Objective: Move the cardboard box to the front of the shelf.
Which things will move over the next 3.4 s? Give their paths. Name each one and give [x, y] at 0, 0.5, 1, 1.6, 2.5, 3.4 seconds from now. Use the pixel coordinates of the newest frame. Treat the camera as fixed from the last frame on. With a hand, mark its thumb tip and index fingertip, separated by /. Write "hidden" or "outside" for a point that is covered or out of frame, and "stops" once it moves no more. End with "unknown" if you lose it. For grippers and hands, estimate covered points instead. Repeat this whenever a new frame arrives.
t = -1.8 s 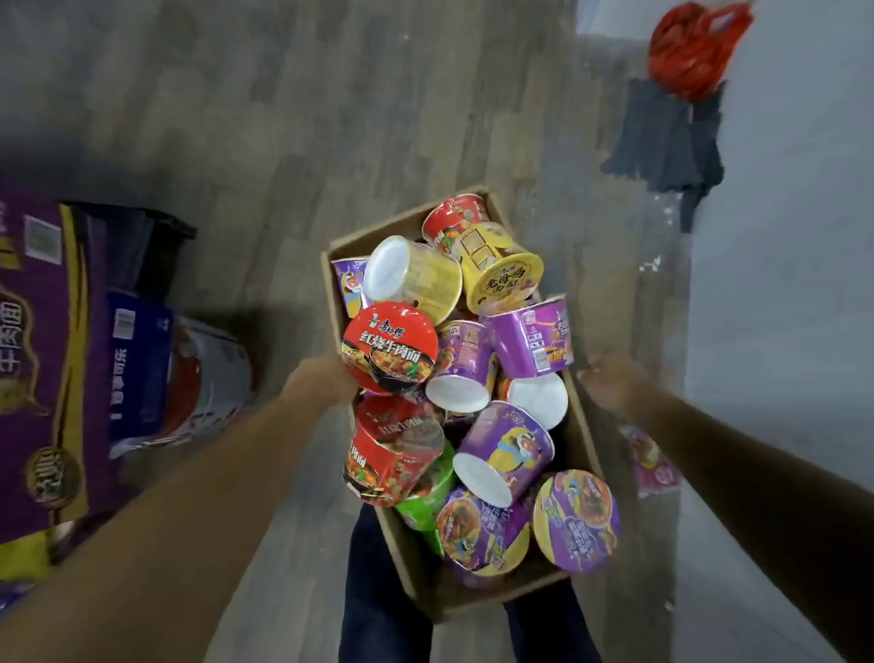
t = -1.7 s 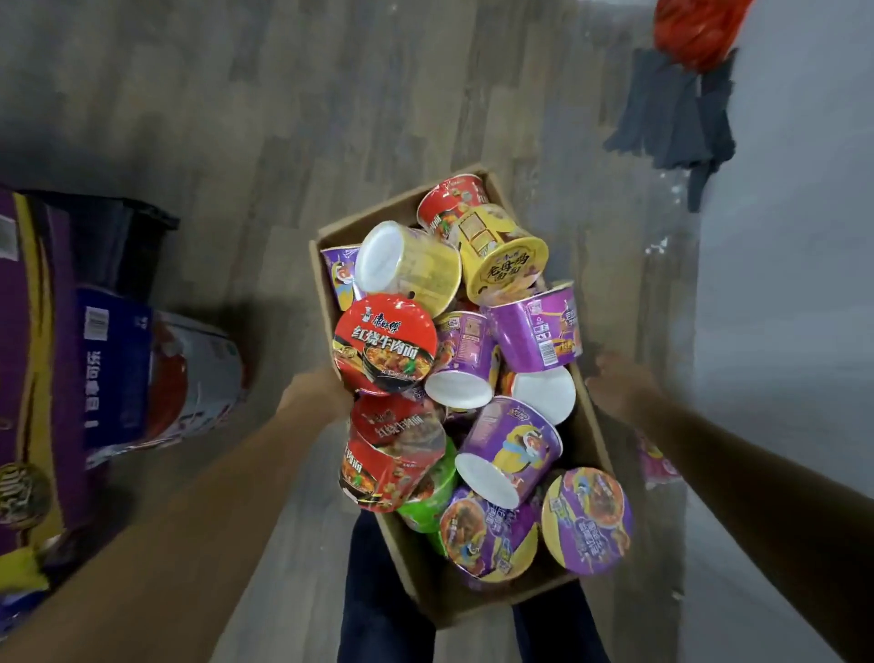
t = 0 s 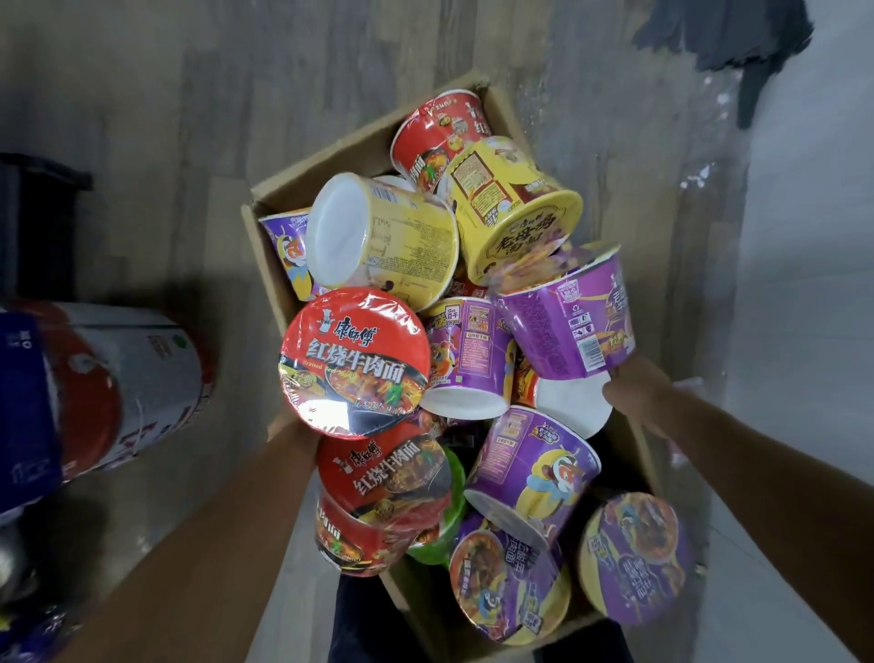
cardboard box of instant noodles: hidden [460, 395] [458, 390] [461, 377] outside outside
purple instant noodle bucket: hidden [568, 314] [566, 309] [573, 264] hidden outside
purple instant noodle bucket with cartoon figure: hidden [468, 358] [467, 352] [464, 316] outside outside

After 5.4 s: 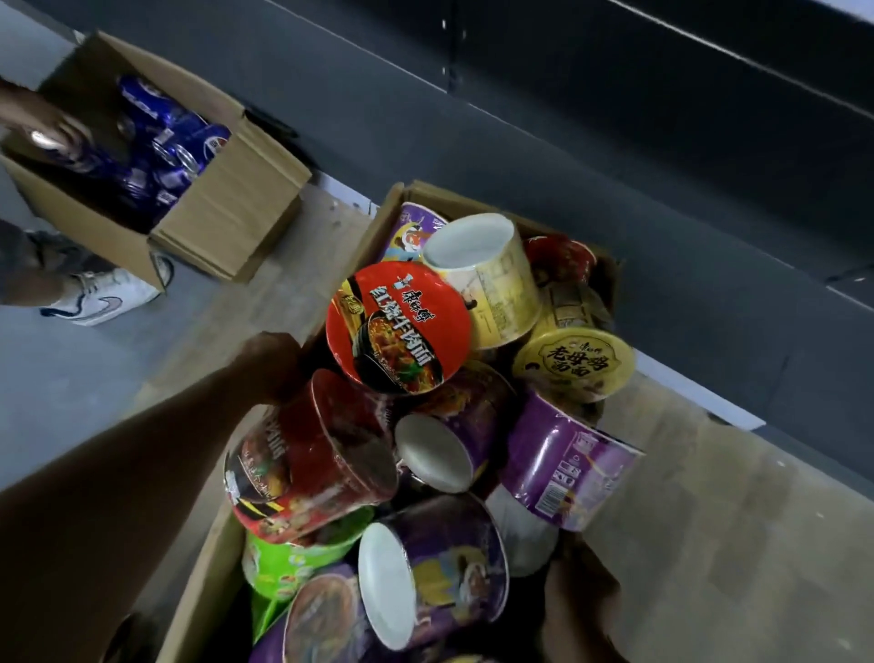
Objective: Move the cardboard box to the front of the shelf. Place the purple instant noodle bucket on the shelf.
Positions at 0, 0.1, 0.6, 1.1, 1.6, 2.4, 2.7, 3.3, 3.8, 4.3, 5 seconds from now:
purple instant noodle bucket: hidden hidden hidden [500, 490] [506, 501] [571, 552] [822, 576] hidden hidden hidden hidden

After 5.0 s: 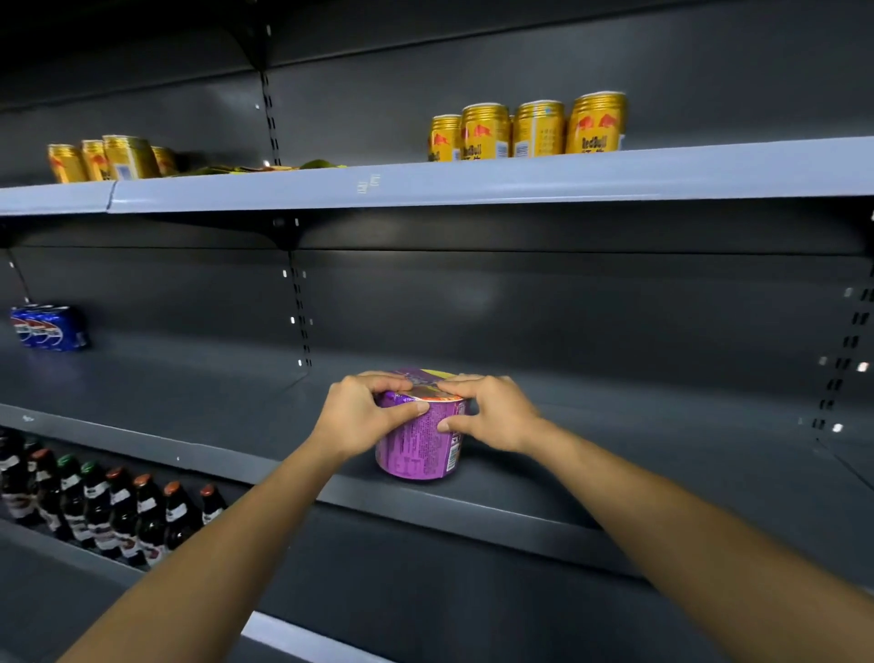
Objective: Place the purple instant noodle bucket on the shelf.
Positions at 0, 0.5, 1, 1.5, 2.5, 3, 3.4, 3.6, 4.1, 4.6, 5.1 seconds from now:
purple instant noodle bucket: [419, 428] [392, 411] [383, 395] [396, 391] [418, 387] stops
left hand: [424, 408]/[410, 383] [389, 402]/[385, 380] [372, 390]/[371, 368] [360, 359]/[345, 344] [394, 379]/[394, 355] [401, 377]/[398, 353] [402, 376]/[394, 350] [402, 374]/[394, 351] [398, 376]/[382, 344] [424, 401]/[404, 375] [498, 475]/[470, 431]
right hand: [436, 426]/[435, 381] [400, 410]/[407, 368] [404, 402]/[398, 353] [424, 379]/[396, 354] [419, 377]/[418, 352] [429, 375]/[426, 351] [434, 373]/[428, 348] [434, 370]/[429, 349] [430, 376]/[435, 343] [446, 407]/[450, 369] [529, 487]/[521, 430]

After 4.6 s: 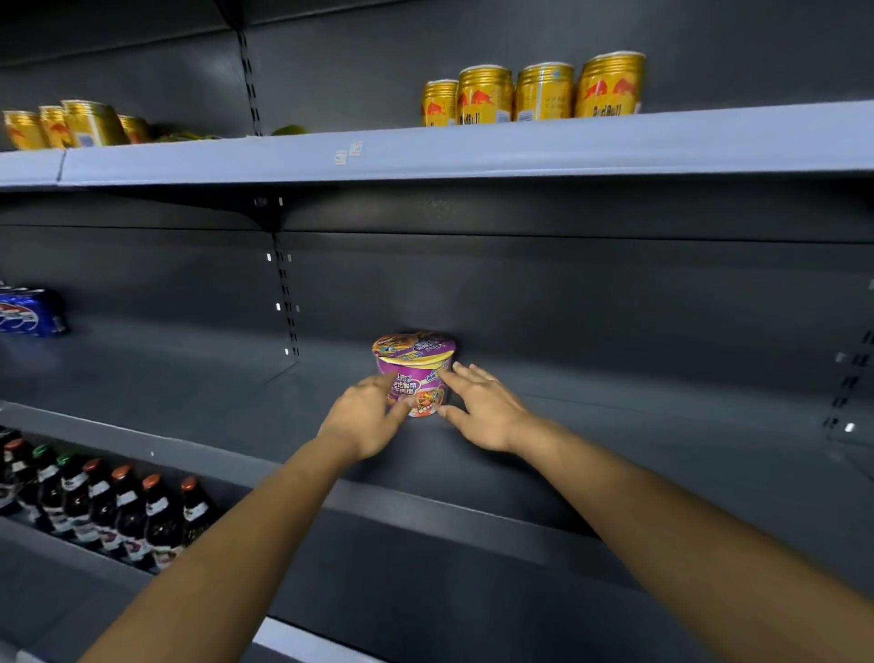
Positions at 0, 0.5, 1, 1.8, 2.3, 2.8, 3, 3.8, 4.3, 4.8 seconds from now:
left hand: [411, 396]/[391, 368] [488, 480]/[460, 431] [469, 622]/[436, 538] outside outside outside outside outside outside outside
right hand: [436, 404]/[440, 362] [522, 494]/[515, 431] [498, 629]/[474, 538] outside outside outside outside outside outside outside

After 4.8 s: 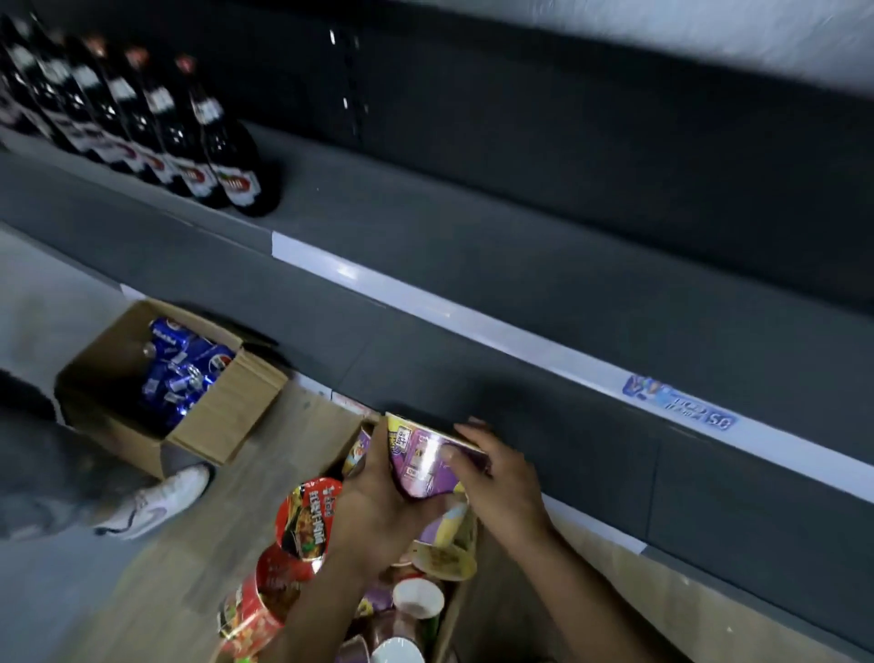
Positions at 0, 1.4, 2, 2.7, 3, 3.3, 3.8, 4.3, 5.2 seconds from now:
purple instant noodle bucket with cartoon figure: [434, 465] outside outside outside outside outside outside outside outside

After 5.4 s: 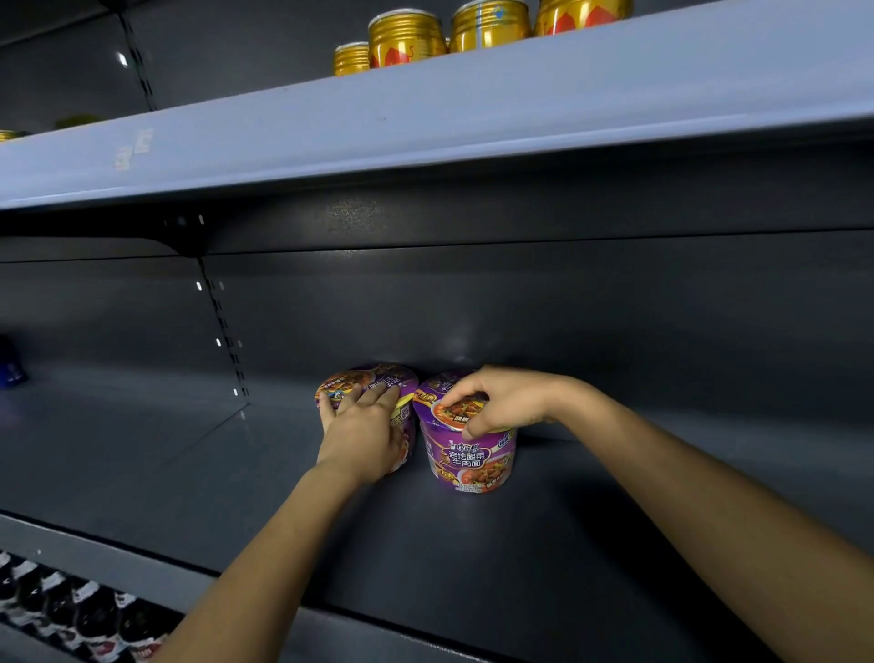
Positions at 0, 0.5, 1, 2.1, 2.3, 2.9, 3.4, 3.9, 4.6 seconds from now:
purple instant noodle bucket with cartoon figure: [467, 435] [468, 434] [466, 435] [474, 411] [474, 411] [474, 411] [474, 411] hidden hidden
left hand: [399, 415]/[397, 375] [399, 417]/[396, 374] [400, 421]/[395, 373] [394, 508]/[378, 424] [367, 586]/[348, 476] outside outside outside outside
right hand: [460, 437]/[435, 403] [464, 437]/[438, 405] [453, 434]/[436, 400] [406, 518]/[409, 437] [370, 591]/[382, 484] outside outside outside outside

